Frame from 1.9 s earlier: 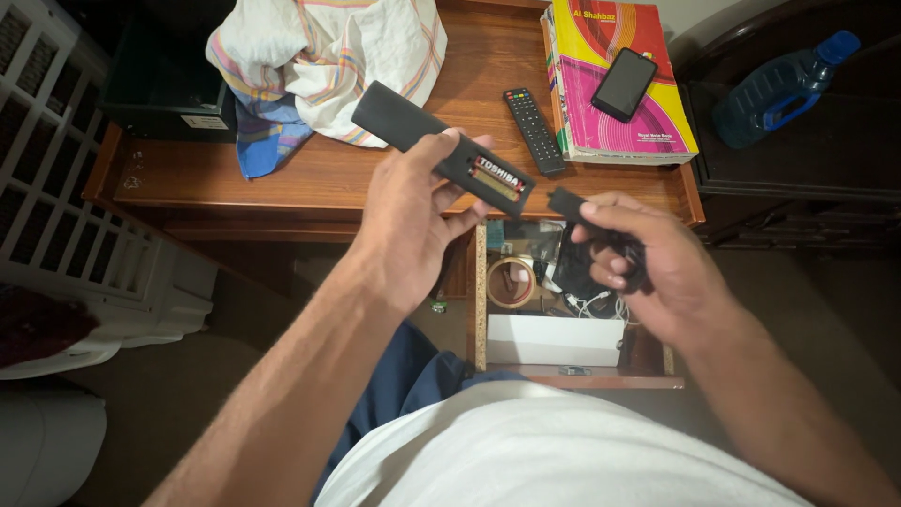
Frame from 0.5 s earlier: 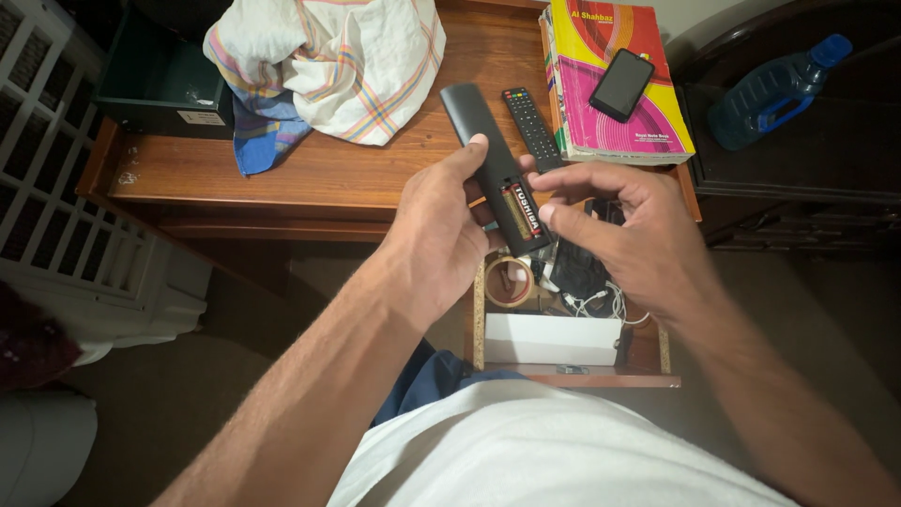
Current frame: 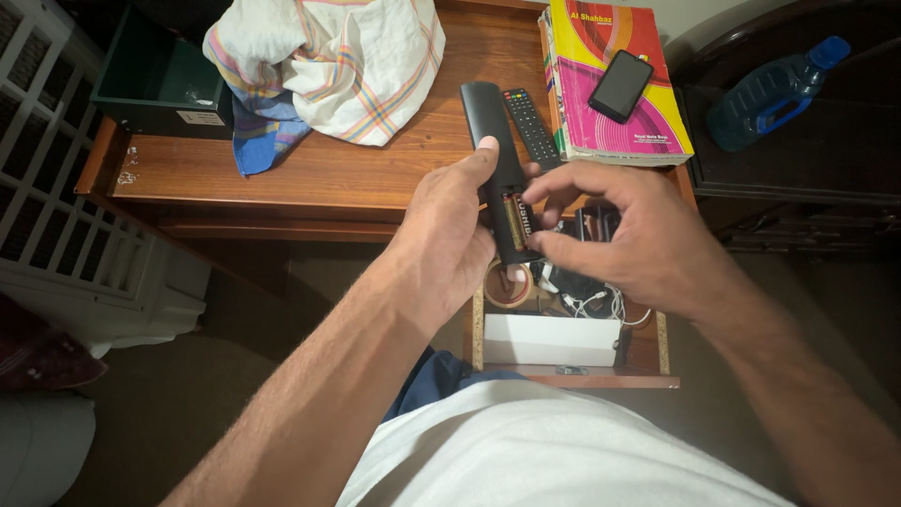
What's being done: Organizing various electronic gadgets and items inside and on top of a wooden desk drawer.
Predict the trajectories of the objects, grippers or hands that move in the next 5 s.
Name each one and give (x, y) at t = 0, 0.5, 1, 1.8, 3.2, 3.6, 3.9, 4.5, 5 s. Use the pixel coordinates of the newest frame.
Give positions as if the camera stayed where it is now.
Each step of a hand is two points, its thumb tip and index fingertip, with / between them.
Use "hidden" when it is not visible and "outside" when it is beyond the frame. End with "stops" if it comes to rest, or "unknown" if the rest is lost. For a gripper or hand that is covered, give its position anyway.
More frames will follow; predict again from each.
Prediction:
black remote with grey buttons: (501, 173) (498, 179) (513, 201) (510, 218) (494, 247) (493, 250) (497, 244) (510, 230) (519, 228)
black Toshiba battery: (524, 220) (518, 230) (527, 252) (544, 250) hidden hidden (553, 341) (558, 379) (558, 379)
gold battery: (512, 224) (506, 233) (515, 254) (521, 263) (501, 291) (501, 295) (505, 288) (515, 276) (526, 274)
left hand: (483, 138)/(532, 169) (480, 147)/(515, 174) (503, 172)/(530, 209) (501, 185)/(528, 216) (508, 262)/(508, 240) (505, 268)/(507, 244) (506, 255)/(511, 236) (490, 210)/(526, 224) (500, 206)/(543, 223)
right hand: (537, 249)/(527, 209) (511, 292)/(517, 204) (513, 304)/(526, 231) (546, 263)/(548, 245) (596, 321)/(599, 324) (582, 320)/(582, 323) (581, 316)/(579, 319) (599, 254)/(591, 240) (549, 314)/(536, 259)

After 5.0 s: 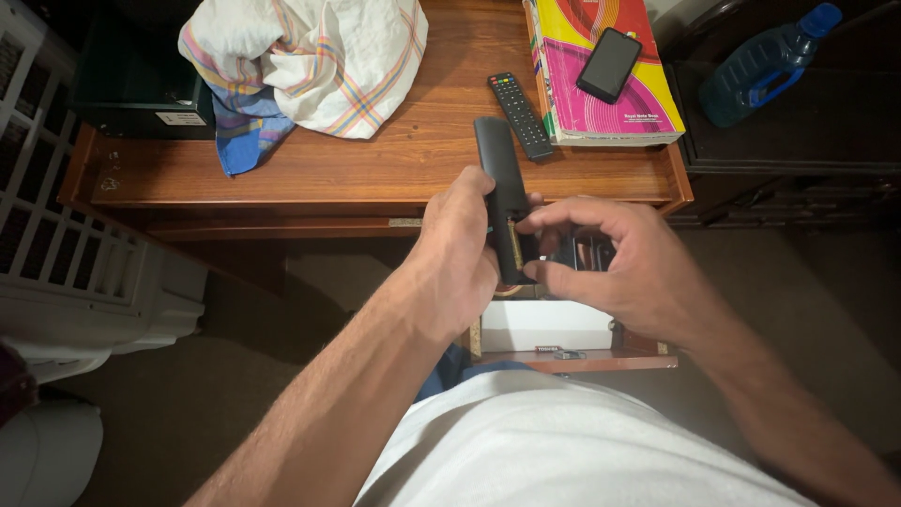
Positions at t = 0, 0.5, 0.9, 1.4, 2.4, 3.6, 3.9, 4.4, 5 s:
black remote with grey buttons: (505, 201) (506, 228) (503, 246) (496, 247) (495, 233) (479, 235) (489, 218) (499, 181) (519, 155)
black battery cover: hidden hidden hidden hidden hidden hidden hidden (605, 239) (572, 237)
gold battery: (515, 246) (509, 269) (504, 285) (506, 281) (511, 272) hidden hidden hidden hidden
left hand: (485, 180)/(529, 195) (492, 201)/(523, 222) (497, 223)/(519, 236) (491, 220)/(516, 233) (483, 206)/(513, 221) (457, 202)/(497, 225) (467, 187)/(505, 207) (473, 151)/(517, 165) (487, 128)/(535, 134)
right hand: (539, 283)/(524, 231) (522, 301)/(505, 244) (512, 313)/(493, 262) (505, 317)/(497, 268) (502, 293)/(495, 259) (597, 291)/(601, 290) (615, 262)/(592, 261) (621, 224)/(602, 217) (576, 220)/(564, 227)

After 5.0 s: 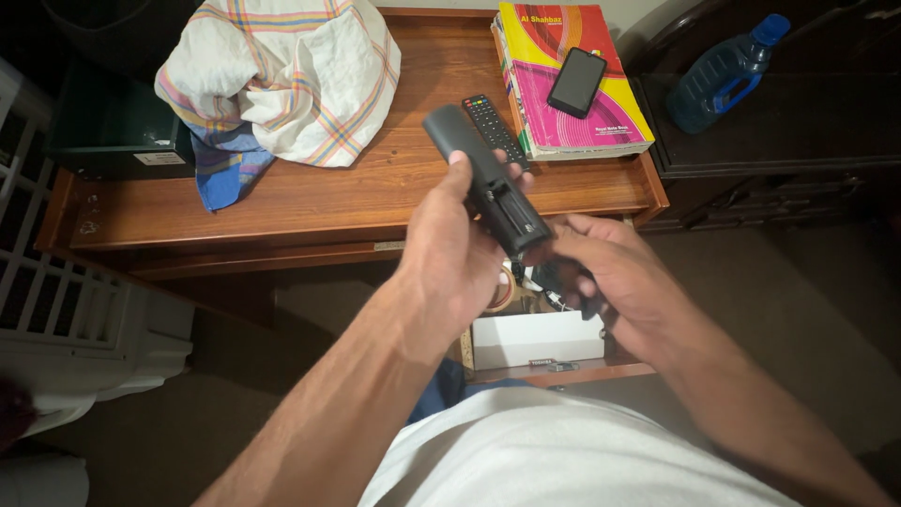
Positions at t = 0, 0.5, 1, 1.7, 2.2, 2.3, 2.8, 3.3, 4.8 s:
black remote with grey buttons: (486, 180) (464, 146) (494, 159) (508, 160) (506, 161) (502, 156) (505, 170) (494, 146) (520, 182)
black battery cover: (542, 253) (553, 186) (537, 208) (545, 214) (549, 216) (548, 213) (538, 216) (540, 194) (582, 212)
left hand: (453, 157)/(499, 160) (443, 133)/(480, 127) (472, 141)/(514, 154) (480, 138)/(536, 161) (480, 136)/(527, 158) (478, 133)/(523, 157) (532, 188)/(534, 173) (521, 158)/(520, 147) (523, 175)/(522, 182)
right hand: (544, 238)/(534, 245) (579, 209)/(569, 218) (560, 224)/(563, 251) (570, 223)/(566, 256) (570, 224)/(571, 253) (571, 224)/(570, 250) (562, 220)/(551, 245) (592, 183)/(572, 219) (585, 199)/(569, 196)

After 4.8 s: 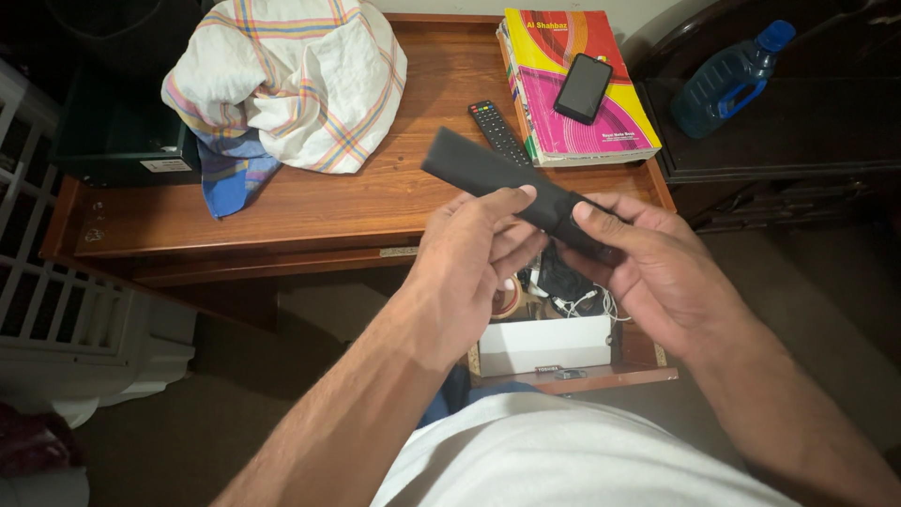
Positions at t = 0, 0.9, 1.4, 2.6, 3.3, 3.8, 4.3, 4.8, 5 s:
black remote with grey buttons: (521, 194) (529, 276) (541, 328) (595, 288) (576, 274) stops
left hand: (524, 189)/(523, 195) (487, 251)/(485, 249) (483, 279)/(490, 282) (431, 305)/(437, 317) (412, 296)/(421, 310) (410, 293)/(417, 308) (409, 294)/(421, 309) (373, 311)/(388, 327) (371, 312)/(387, 329)
right hand: (587, 211)/(570, 208) (570, 268)/(568, 247) (582, 305)/(581, 301) (623, 316)/(616, 315) (530, 319)/(533, 294) (535, 311)/(547, 293) (528, 289)/(522, 291) (514, 271)/(510, 276) (512, 271)/(510, 281)

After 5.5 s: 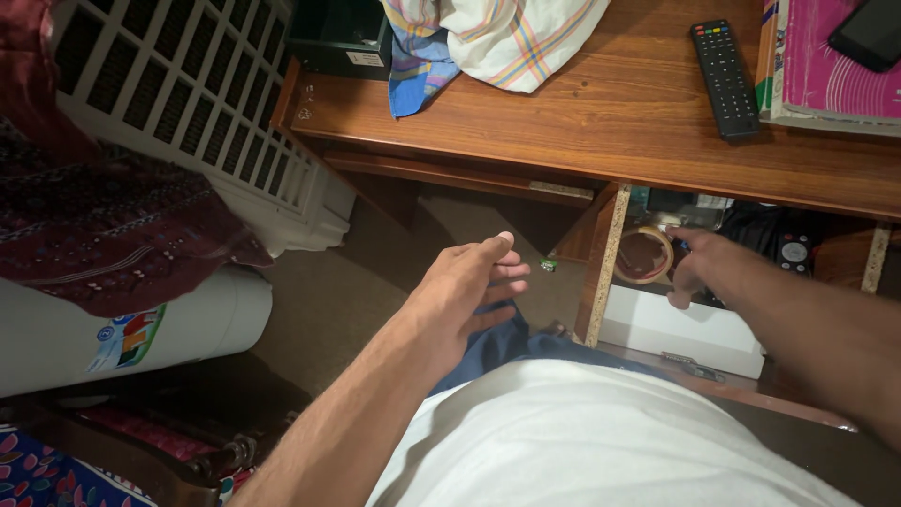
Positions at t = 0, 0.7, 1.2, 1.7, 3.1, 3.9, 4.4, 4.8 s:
white earbud charging case: hidden (696, 257) (692, 285) (703, 261) (781, 224) (866, 209) (804, 186) (803, 194)
white wireless earbud: hidden hidden hidden hidden (842, 217) (866, 227) (840, 222) outside
white wireless earbud: hidden hidden hidden hidden (823, 189) hidden hidden (833, 152)
left hand: (501, 238)/(516, 264) (530, 245)/(541, 270) (605, 257)/(603, 273) (699, 280)/(685, 260) (774, 238)/(761, 209) outside/(864, 127) (818, 196)/(797, 115) (778, 180)/(797, 161)
right hand: (658, 234)/(653, 258) (705, 259)/(709, 267) (698, 295)/(694, 268) (738, 257)/(703, 233) outside/(877, 216) (888, 219)/(851, 205) outside/(866, 198) outside

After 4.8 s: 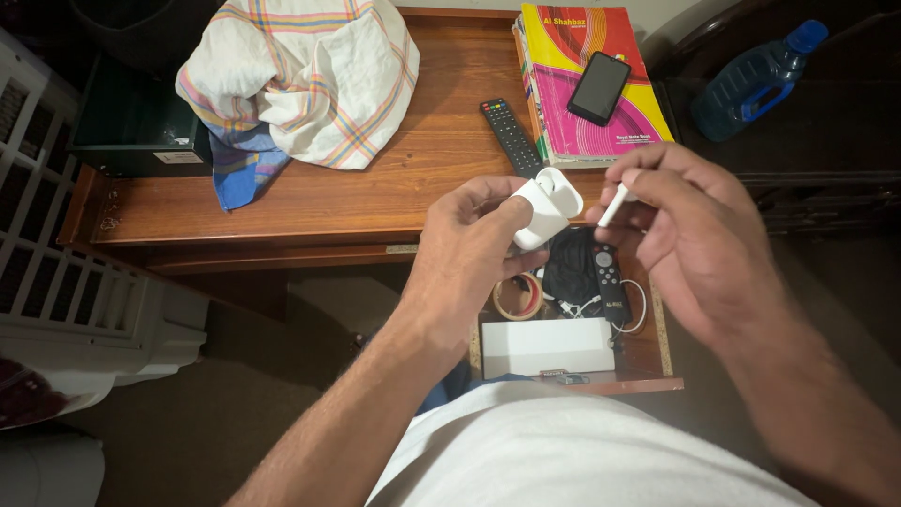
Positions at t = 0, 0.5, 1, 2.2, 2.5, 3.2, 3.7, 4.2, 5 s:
white earbud charging case: (542, 213) (542, 222) (532, 217) (444, 210) (374, 198) (270, 142) (216, 127) (250, 97) (281, 74)
white wireless earbud: (614, 204) hidden hidden (526, 225) (493, 202) (393, 162) hidden hidden hidden
white wireless earbud: (546, 184) (579, 177) (611, 170) (505, 203) (477, 187) hidden hidden hidden hidden
white cloth with colored stripes: (301, 85) (301, 85) (301, 85) (301, 85) (301, 85) (301, 85) (286, 67) (245, 29) (261, 16)
left hand: (522, 207)/(536, 193) (539, 234)/(544, 207) (525, 231)/(535, 201) (436, 213)/(441, 202) (364, 203)/(370, 199) (254, 145)/(273, 138) (201, 127)/(225, 127) (238, 99)/(259, 101) (286, 75)/(303, 89)
right hand: (632, 171)/(617, 172) (571, 204)/(565, 215) (648, 163)/(642, 171) (517, 193)/(505, 195) (485, 179)/(480, 182) (398, 141)/(403, 141) (320, 111)/(318, 106) (246, 105)/(252, 84) (281, 65)/(268, 51)

